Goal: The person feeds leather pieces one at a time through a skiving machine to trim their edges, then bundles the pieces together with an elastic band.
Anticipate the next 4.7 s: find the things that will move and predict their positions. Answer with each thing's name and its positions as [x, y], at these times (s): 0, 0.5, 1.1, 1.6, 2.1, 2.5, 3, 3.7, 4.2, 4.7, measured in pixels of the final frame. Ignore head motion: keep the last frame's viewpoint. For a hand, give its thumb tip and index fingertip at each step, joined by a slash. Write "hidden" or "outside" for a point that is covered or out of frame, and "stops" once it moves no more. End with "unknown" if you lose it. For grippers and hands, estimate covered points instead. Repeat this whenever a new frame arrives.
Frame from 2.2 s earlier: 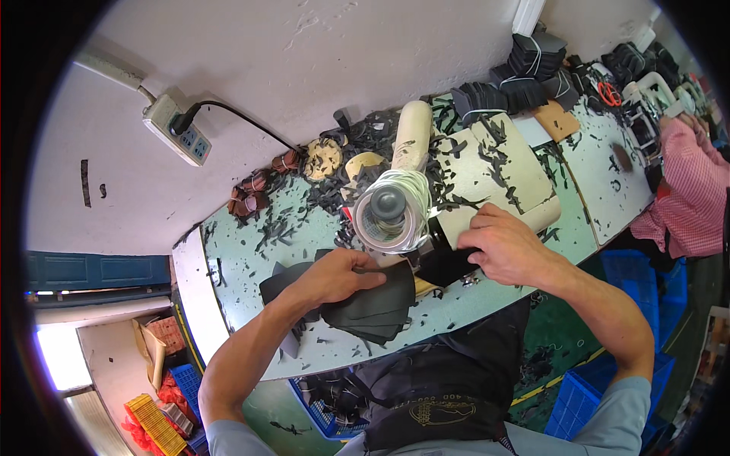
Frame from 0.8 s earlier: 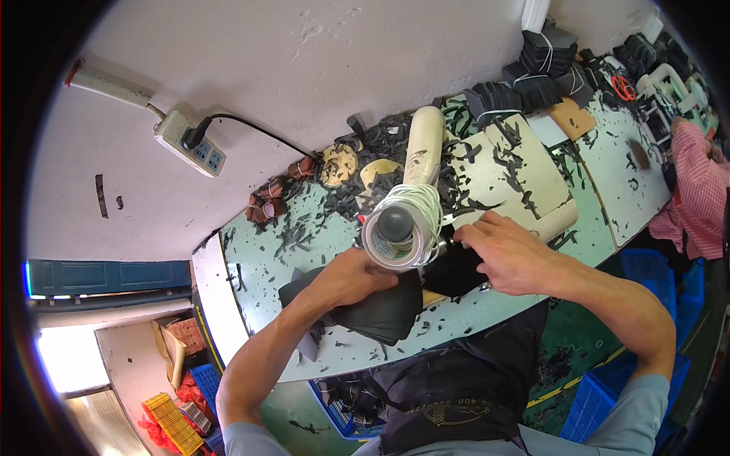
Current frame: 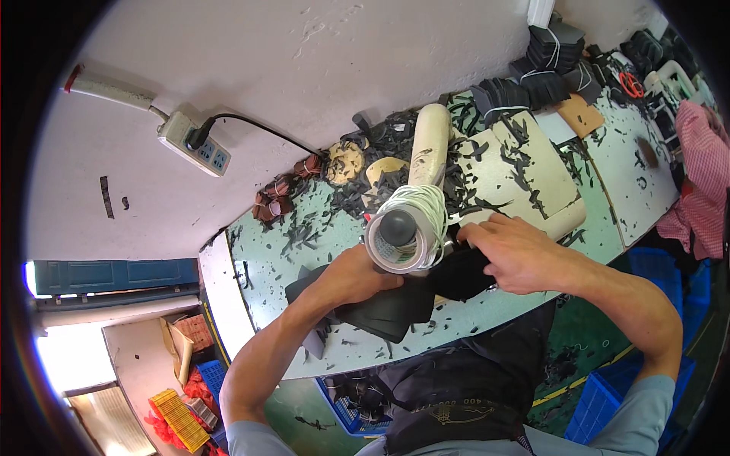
stack of black leather pieces: [433, 285] [446, 280] [465, 283] [465, 292] [447, 291] [482, 299] [547, 316] [585, 241] stops
stack of black leather pieces: hidden hidden hidden hidden [342, 286] [342, 286] [399, 294] [366, 333] [359, 447] [399, 451]
left hand: [405, 288]/[402, 253] [397, 293]/[403, 270] [408, 274]/[402, 244] [414, 270]/[405, 238] [415, 262]/[407, 243] [351, 307]/[347, 311] [360, 299]/[335, 306] [368, 322]/[350, 315] [391, 386]/[376, 342] [381, 408]/[418, 368]
right hand: [496, 269]/[475, 255] [502, 272]/[480, 256] [508, 274]/[485, 259] [509, 267]/[476, 258] [503, 268]/[470, 258] [521, 295]/[492, 281] [553, 328]/[545, 338] [572, 278]/[578, 268] [414, 360]/[401, 345] [435, 396]/[413, 389]

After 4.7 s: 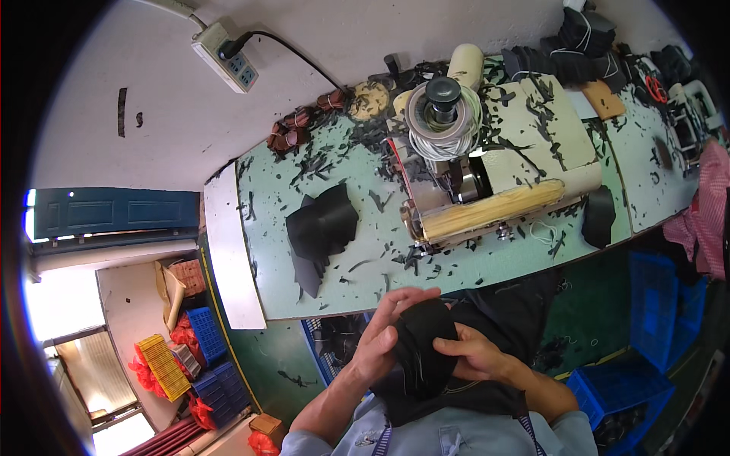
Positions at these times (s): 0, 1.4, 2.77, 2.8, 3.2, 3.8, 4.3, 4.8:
stack of black leather pieces: [420, 351] [480, 215] [510, 187] [508, 187] [519, 191] [541, 183] [558, 188] [611, 188]
left hand: [384, 334]/[425, 303] [430, 208]/[415, 205] [429, 211]/[422, 206] [431, 209]/[422, 204] [426, 213]/[419, 203] [432, 211]/[423, 207] [421, 215]/[418, 206] [444, 267]/[438, 234]
right hand: [437, 339]/[414, 330] [466, 245]/[459, 233] [481, 241]/[483, 218] [480, 240]/[482, 217] [484, 249]/[486, 230] [488, 249]/[490, 230] [492, 260]/[498, 233] [466, 280]/[478, 244]

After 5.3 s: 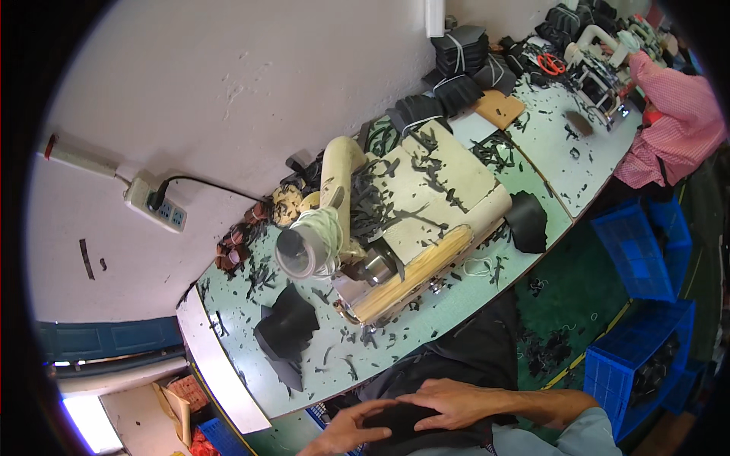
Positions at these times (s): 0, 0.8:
stack of black leather pieces: [401, 424] [374, 315]
left hand: [390, 429]/[392, 403] [362, 297]/[362, 286]
right hand: [415, 426]/[399, 399] [386, 315]/[373, 317]

